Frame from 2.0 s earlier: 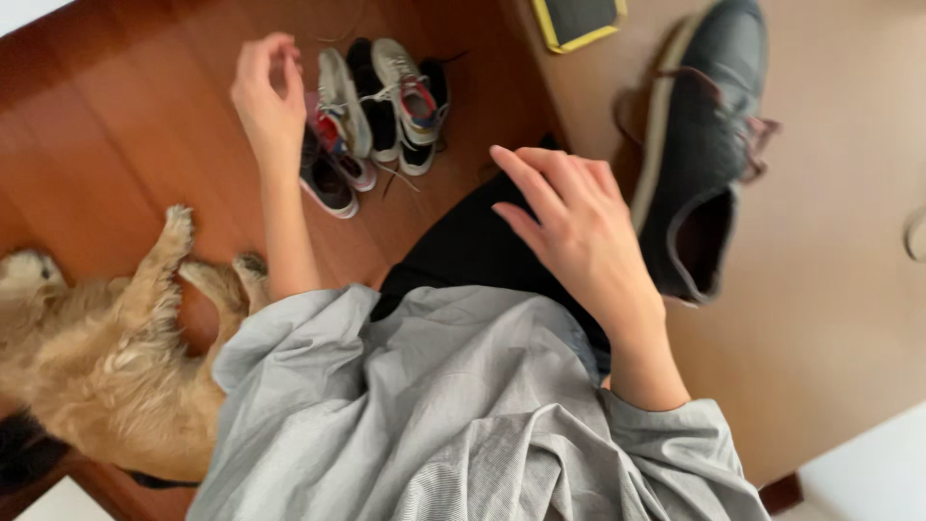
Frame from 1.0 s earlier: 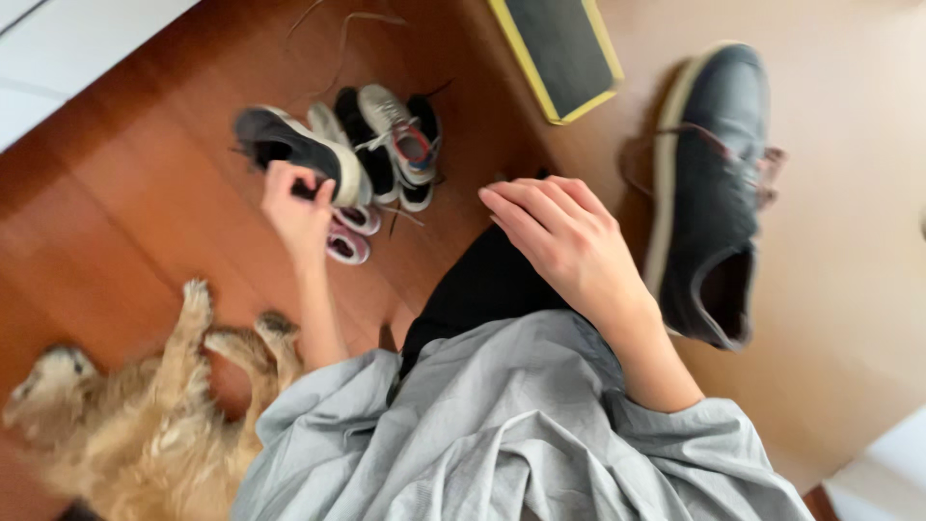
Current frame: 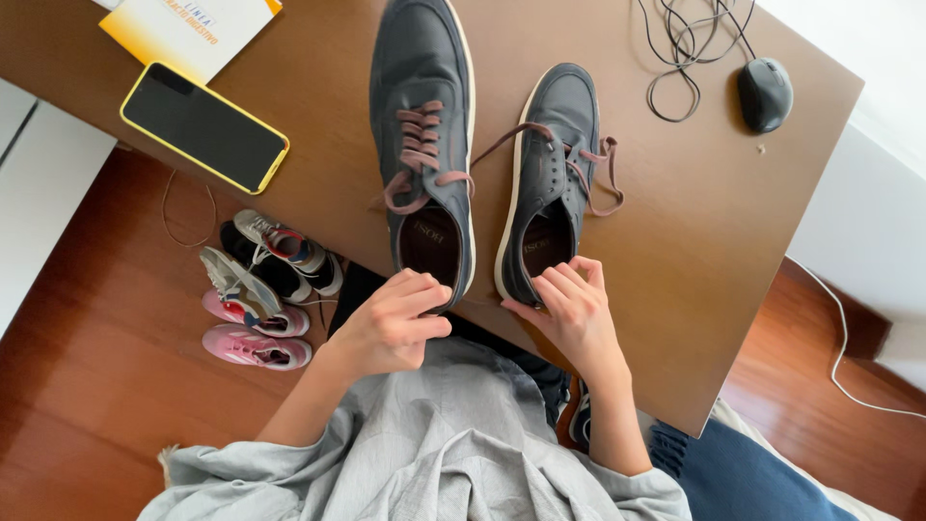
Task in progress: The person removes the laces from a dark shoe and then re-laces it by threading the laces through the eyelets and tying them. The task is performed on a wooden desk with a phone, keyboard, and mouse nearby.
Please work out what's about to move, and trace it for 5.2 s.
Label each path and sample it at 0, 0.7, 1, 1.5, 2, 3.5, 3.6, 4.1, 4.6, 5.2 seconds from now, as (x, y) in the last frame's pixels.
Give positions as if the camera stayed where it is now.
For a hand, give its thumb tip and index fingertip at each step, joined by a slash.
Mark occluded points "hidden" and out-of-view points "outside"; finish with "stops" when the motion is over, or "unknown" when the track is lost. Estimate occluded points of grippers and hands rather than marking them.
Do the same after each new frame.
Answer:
fully laced dark shoe: (422, 145) (457, 164) (459, 166) (467, 184) (471, 185) (473, 186) (472, 186) (469, 177) (470, 160) (474, 167)
partly laced dark shoe: (550, 185) (549, 167) stops
left hand: (420, 330)/(432, 331) (443, 306)/(468, 293) (439, 172)/(441, 138) (447, 190)/(459, 166) (446, 187)/(457, 170) (445, 191)/(459, 174) (446, 192)/(460, 174) (445, 185)/(458, 172) (478, 221)/(461, 163) (448, 211)/(453, 200)
right hand: (509, 304)/(538, 292) (489, 158)/(482, 110) (493, 165)/(489, 146) (500, 187)/(495, 172) (508, 195)/(503, 178) (513, 187)/(507, 177) (513, 186)/(506, 176) (513, 175)/(506, 165) (526, 162)/(508, 147) (524, 156)/(508, 148)

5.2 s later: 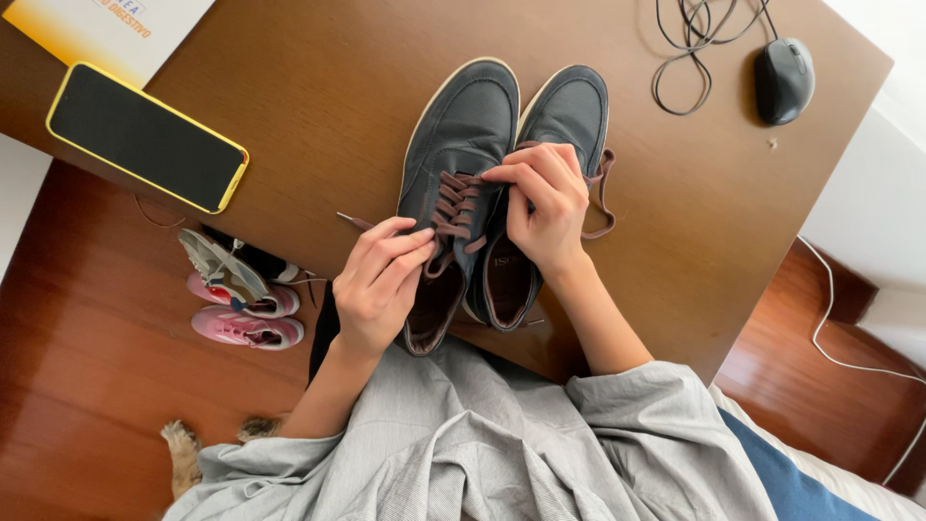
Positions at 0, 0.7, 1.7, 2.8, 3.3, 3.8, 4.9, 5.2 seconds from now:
fully laced dark shoe: (454, 200) (452, 193) (445, 207) (450, 201) (453, 199) (288, 221) (221, 262) (223, 260)
left hand: (426, 249)/(430, 240) (427, 253)/(426, 246) (419, 263)/(418, 261) (419, 270)/(414, 275) (422, 275)/(415, 278) (278, 290)/(271, 312) (220, 278)/(205, 264) (219, 276)/(202, 251)
right hand: (513, 181)/(493, 175) (500, 191)/(479, 175) (510, 190)/(488, 180) (483, 234)/(456, 214) (513, 234)/(487, 225) (589, 225)/(571, 216) (502, 242)/(465, 243) (589, 232)/(556, 226)

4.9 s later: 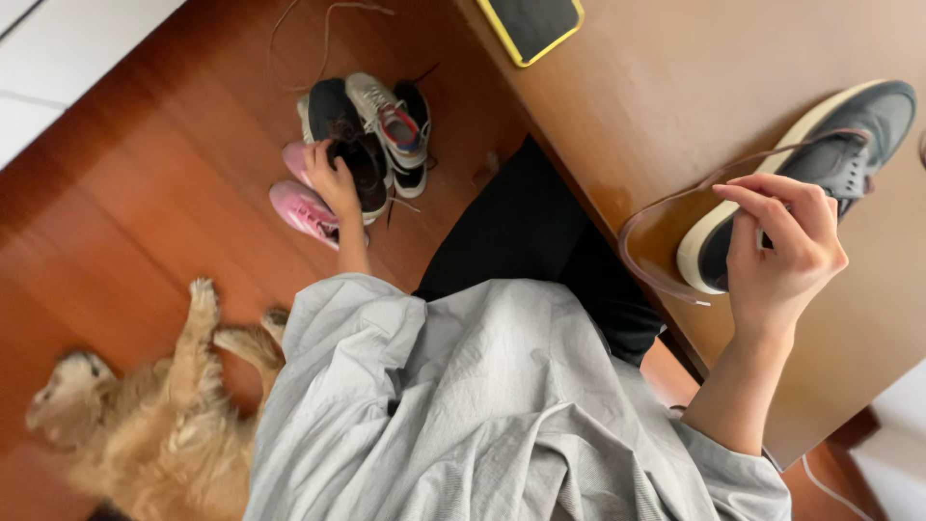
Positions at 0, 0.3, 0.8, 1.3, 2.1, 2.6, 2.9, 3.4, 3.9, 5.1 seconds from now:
fully laced dark shoe: (347, 142) (354, 140) (378, 154) stops
partly laced dark shoe: (803, 174) (803, 174) (803, 174) (784, 188) (767, 187) (755, 184) (751, 181) (754, 177) (767, 178) (759, 193)
brown shoelace: (803, 145) (803, 145) (803, 145) (786, 163) (813, 132) (797, 137) (815, 140) (809, 123) (807, 128) (784, 143)
left hand: (336, 157)/(330, 137) (339, 155)/(337, 122) (558, 86)/(587, 72) (802, 146)/(838, 138) (745, 1)/outside (734, 103)/(759, 77) (806, 128)/(813, 123) (720, 3)/(728, 3) (791, 126)/(818, 114) (802, 150)/(797, 143)
right hand: (755, 209)/(725, 195) (860, 230)/(843, 209) (862, 183)/(871, 168) (828, 168)/(841, 142) (827, 165)/(827, 149) (845, 167)/(842, 145) (854, 160)/(851, 135) (850, 159)/(852, 132) (832, 153)/(843, 142) (773, 164)/(775, 158)

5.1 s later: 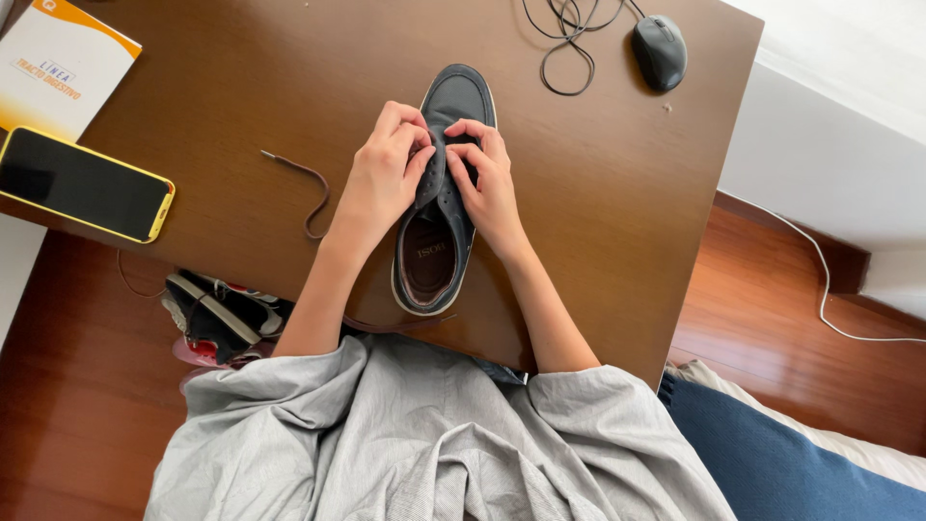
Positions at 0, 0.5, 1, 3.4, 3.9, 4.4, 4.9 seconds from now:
partly laced dark shoe: (440, 191) (439, 187) (437, 186) (427, 182) (440, 180) (452, 181) (459, 169)
brown shoelace: (434, 145) (437, 141) (440, 143) hidden (408, 138) (446, 131) (449, 126)
right hand: (447, 160)/(447, 155) (443, 155)/(444, 147) (465, 136)/(467, 129) (459, 125)/(458, 119) (478, 121)/(475, 115) (503, 136)/(501, 126) (486, 145)/(488, 133)

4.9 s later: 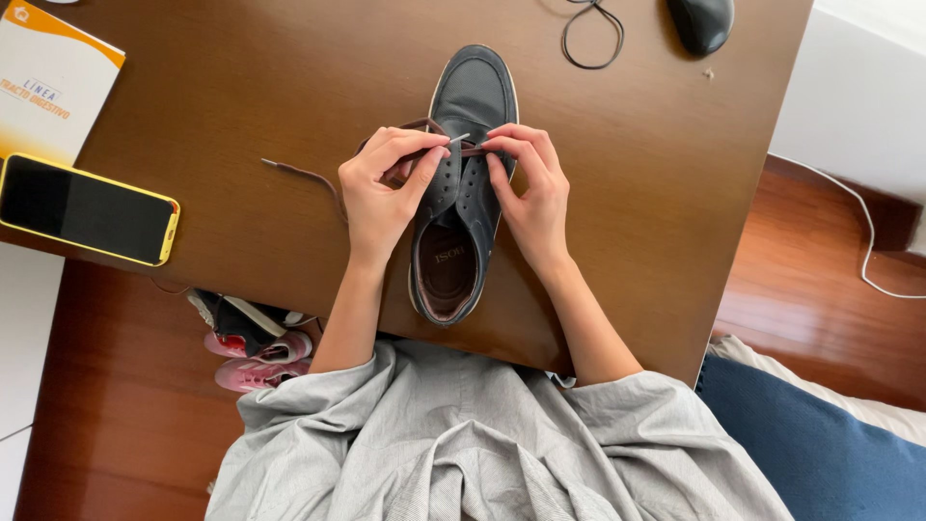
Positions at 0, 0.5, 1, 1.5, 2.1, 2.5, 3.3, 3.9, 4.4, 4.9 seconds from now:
partly laced dark shoe: (460, 185) (457, 187) (446, 181) (442, 184) (439, 188) (438, 186) (443, 181) stops
brown shoelace: (446, 142) (429, 136) (431, 147) (420, 150) (416, 147) (415, 144) (430, 135) (423, 140) (447, 121) (435, 128)
left hand: (436, 149)/(440, 139) (442, 150)/(449, 139) (435, 145)/(425, 147) (436, 152)/(433, 143) (445, 161)/(434, 157) (449, 156)/(438, 157) (448, 148)/(441, 147) (432, 215)/(409, 184) (422, 208)/(405, 198) (426, 211)/(412, 196)
right hand: (490, 157)/(491, 144) (438, 228)/(472, 128) (467, 179)/(468, 139) (471, 173)/(472, 139) (470, 153)/(483, 118) (472, 153)/(477, 125) (471, 140)/(463, 128) (489, 130)/(484, 125) (760, 115)/(746, 114) (474, 132)/(482, 137)

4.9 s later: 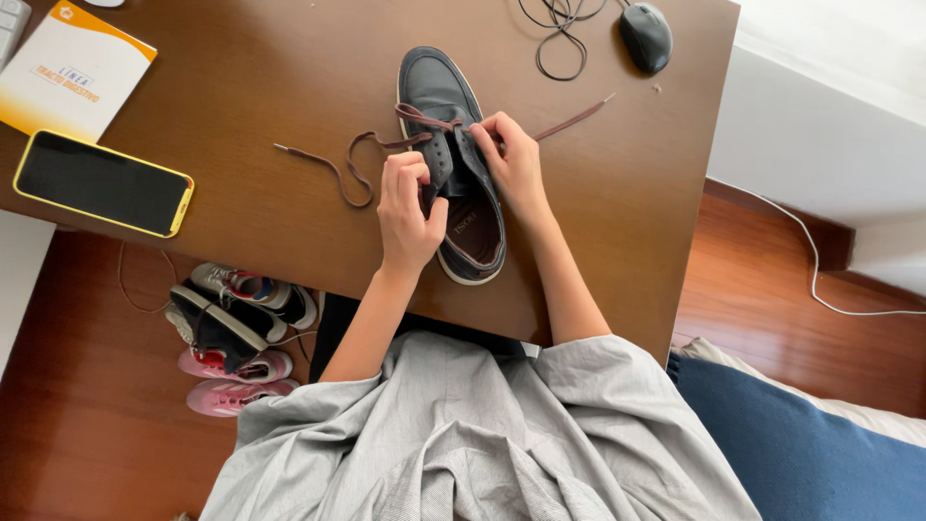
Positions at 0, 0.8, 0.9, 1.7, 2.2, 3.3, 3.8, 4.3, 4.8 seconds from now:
partly laced dark shoe: (453, 166) (456, 163) (458, 167) (455, 158) (458, 157) (449, 138) stops
brown shoelace: (441, 126) (458, 129) (456, 131) (453, 123) (457, 121) (471, 102) (447, 104) (464, 143) (456, 128)
left hand: (436, 195)/(425, 178) (436, 192)/(427, 179) (444, 191)/(431, 176) (439, 128)/(422, 144) (427, 129)/(415, 146) (419, 125)/(423, 105) (468, 158)/(474, 123) (444, 164)/(442, 153) (459, 145)/(457, 138)
right hand: (477, 129)/(484, 135) (592, 100)/(589, 117) (552, 109)/(554, 110) (489, 120)/(483, 144) (498, 120)/(493, 145) (743, 108)/(727, 102) (480, 155)/(471, 151) (516, 134)/(502, 128) (468, 155)/(461, 141)

